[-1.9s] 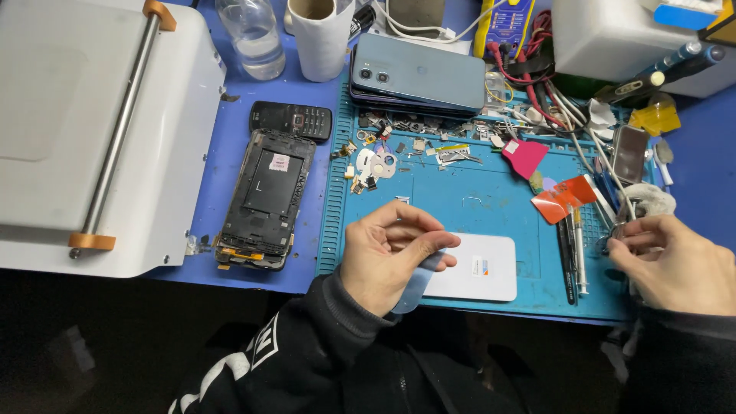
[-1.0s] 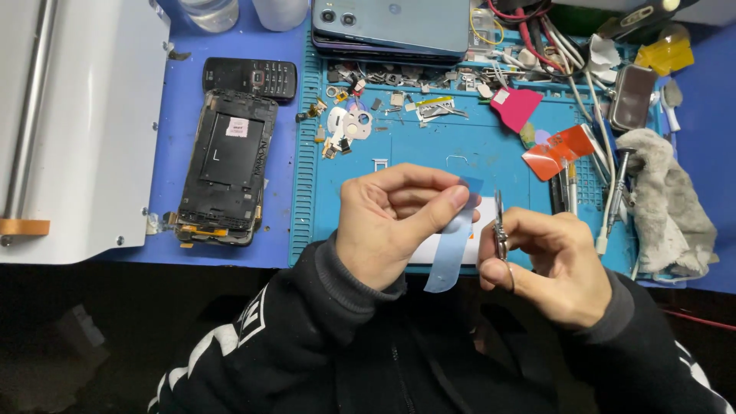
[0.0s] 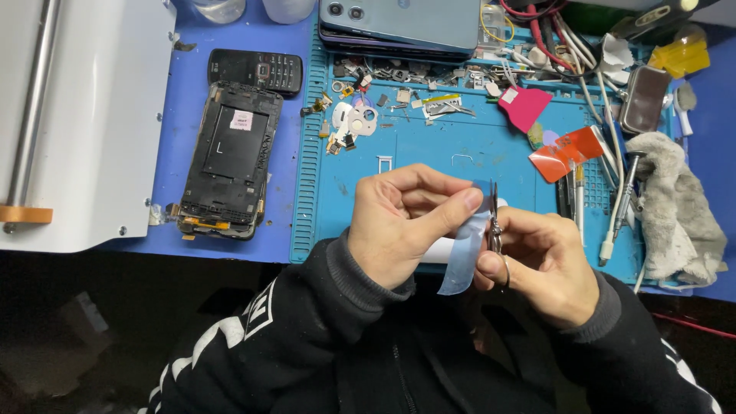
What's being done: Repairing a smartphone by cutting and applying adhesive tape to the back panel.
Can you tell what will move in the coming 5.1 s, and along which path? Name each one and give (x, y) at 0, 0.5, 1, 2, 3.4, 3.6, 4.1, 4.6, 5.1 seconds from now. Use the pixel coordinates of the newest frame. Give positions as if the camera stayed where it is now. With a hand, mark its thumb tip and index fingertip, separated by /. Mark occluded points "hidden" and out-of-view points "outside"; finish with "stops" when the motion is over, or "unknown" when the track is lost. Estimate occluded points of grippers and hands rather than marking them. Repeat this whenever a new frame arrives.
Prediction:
translucent blue plastic strip: (466, 244) (468, 244) (448, 253) (419, 253) (468, 212) (466, 216) (468, 215) (468, 221) (471, 228)
small metal scissors: (495, 233) (497, 234) (495, 249) (492, 259) (500, 242) (497, 243) (498, 239) (504, 245) (506, 257)
left hand: (468, 199)/(472, 194) (469, 202)/(472, 194) (462, 211)/(464, 204) (454, 224)/(456, 218) (474, 206)/(478, 200) (472, 207)/(475, 201) (473, 205)/(476, 200) (471, 209)/(475, 203) (465, 225)/(470, 163)
right hand: (484, 260)/(475, 248) (485, 261)/(477, 254) (486, 275)/(493, 276) (482, 287)/(496, 291) (495, 271)/(492, 274) (492, 271)/(490, 274) (491, 270)/(494, 272) (498, 273)/(504, 277) (505, 288)/(515, 294)

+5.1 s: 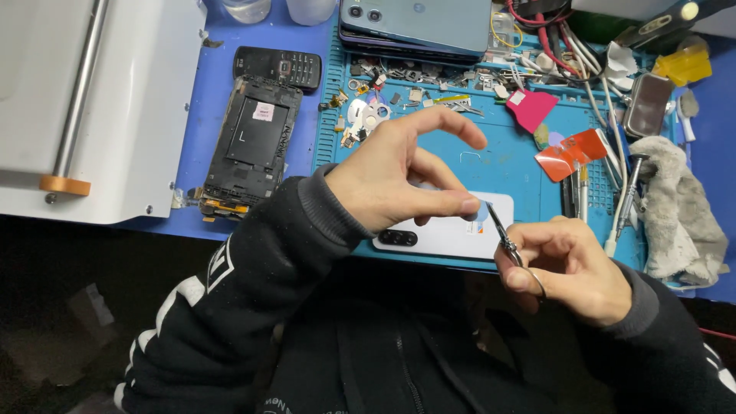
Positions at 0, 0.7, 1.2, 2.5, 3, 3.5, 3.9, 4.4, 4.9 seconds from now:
translucent blue plastic strip: (477, 212) (476, 225) (470, 189) (474, 222) (478, 219) (445, 178) (392, 178) (388, 191) (421, 189)
small metal scissors: (509, 247) (505, 248) (540, 208) (514, 246) (507, 242) (664, 184) (658, 186) (633, 204) (633, 204)
left hand: (473, 208)/(478, 150) (475, 219)/(493, 138) (472, 186)/(480, 150) (472, 215)/(477, 153) (475, 212)/(479, 143) (441, 173)/(451, 166) (388, 160)/(387, 155) (391, 160)/(404, 142) (398, 161)/(380, 155)
right hand: (508, 277)/(518, 284) (508, 278)/(521, 285) (529, 228)/(527, 239) (519, 275)/(524, 279) (510, 267)/(523, 270) (648, 188)/(662, 171) (663, 195)/(673, 175) (605, 191)/(617, 178) (561, 165)/(560, 145)

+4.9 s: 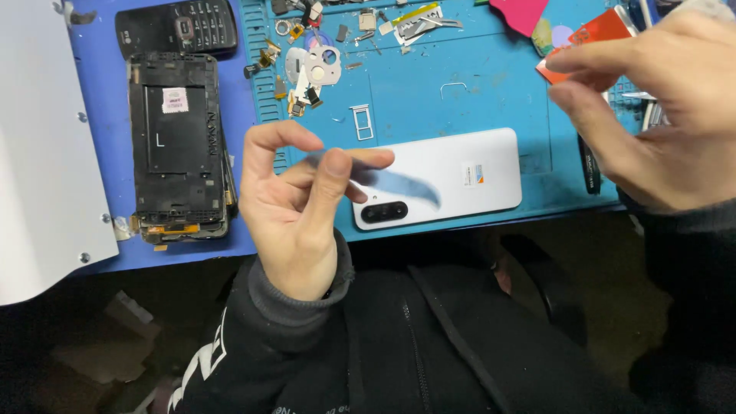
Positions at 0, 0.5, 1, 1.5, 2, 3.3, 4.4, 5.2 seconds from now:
left hand: (340, 154)/(319, 146) (445, 239)/(439, 227) (418, 227)/(387, 138) (418, 228)/(391, 145) (392, 228)/(357, 145) (380, 225)/(347, 141) (381, 226)/(343, 144) (385, 229)/(345, 147)
right hand: (563, 99)/(558, 74) (461, 253)/(445, 203) (526, 136)/(510, 116) (490, 143)/(487, 127) (492, 139)/(495, 124) (459, 149)/(458, 133) (413, 157)/(397, 139) (517, 147)/(497, 124)

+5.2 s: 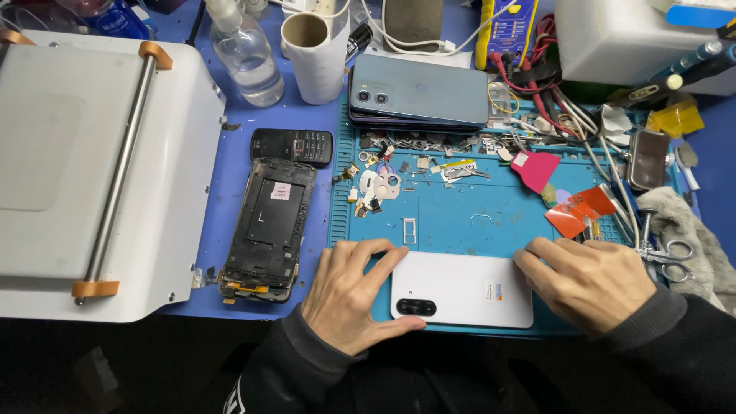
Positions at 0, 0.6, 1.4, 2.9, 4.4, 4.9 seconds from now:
left hand: (421, 328)/(397, 249) (417, 325)/(396, 248) (418, 326)/(393, 228) (418, 324)/(394, 245) (410, 325)/(406, 254) (410, 323)/(406, 253)
right hand: (539, 274)/(522, 253) (476, 276)/(459, 252) (506, 273)/(486, 249) (527, 266)/(540, 266) (520, 265)/(533, 274) (520, 264)/(532, 270)

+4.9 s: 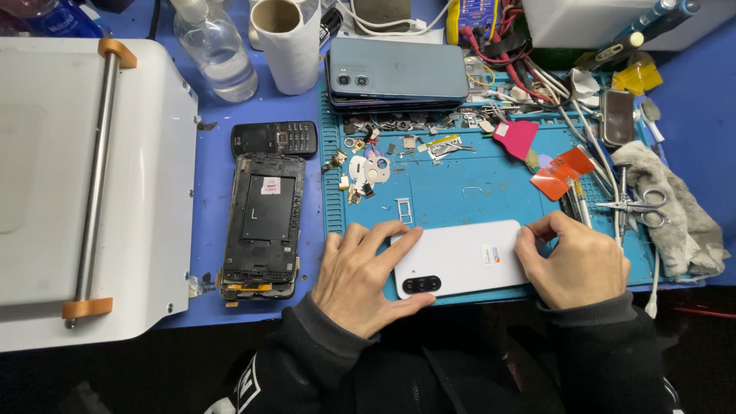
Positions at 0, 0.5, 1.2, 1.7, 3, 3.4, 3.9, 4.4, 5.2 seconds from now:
right hand: (523, 232)/(535, 236) (523, 230)/(535, 236) (524, 238)/(537, 242) (518, 225)/(531, 230) (517, 221)/(531, 224) (523, 243)/(538, 246) (530, 274)/(546, 276) (536, 236)/(548, 234) (566, 294)/(534, 268)

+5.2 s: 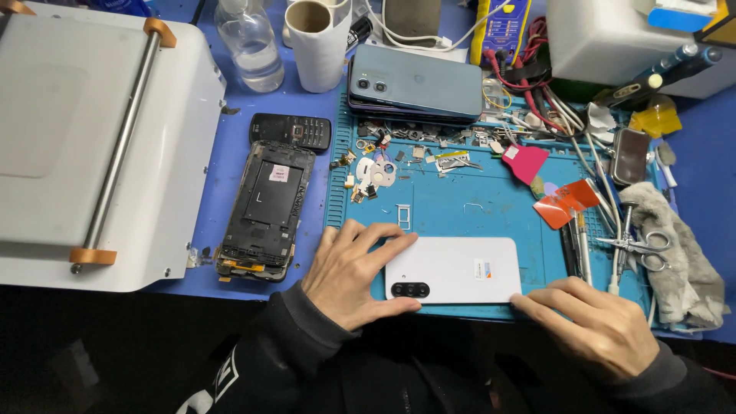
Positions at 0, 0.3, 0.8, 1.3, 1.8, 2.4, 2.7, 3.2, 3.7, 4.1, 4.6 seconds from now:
right hand: (546, 318)/(519, 288) (536, 310)/(518, 292) (533, 308)/(517, 292) (497, 309)/(488, 291) (456, 309)/(445, 291) (517, 309)/(502, 289) (463, 311)/(448, 291) (521, 308)/(508, 289) (452, 312)/(440, 292) (520, 310)/(504, 289) (447, 311)/(436, 293)

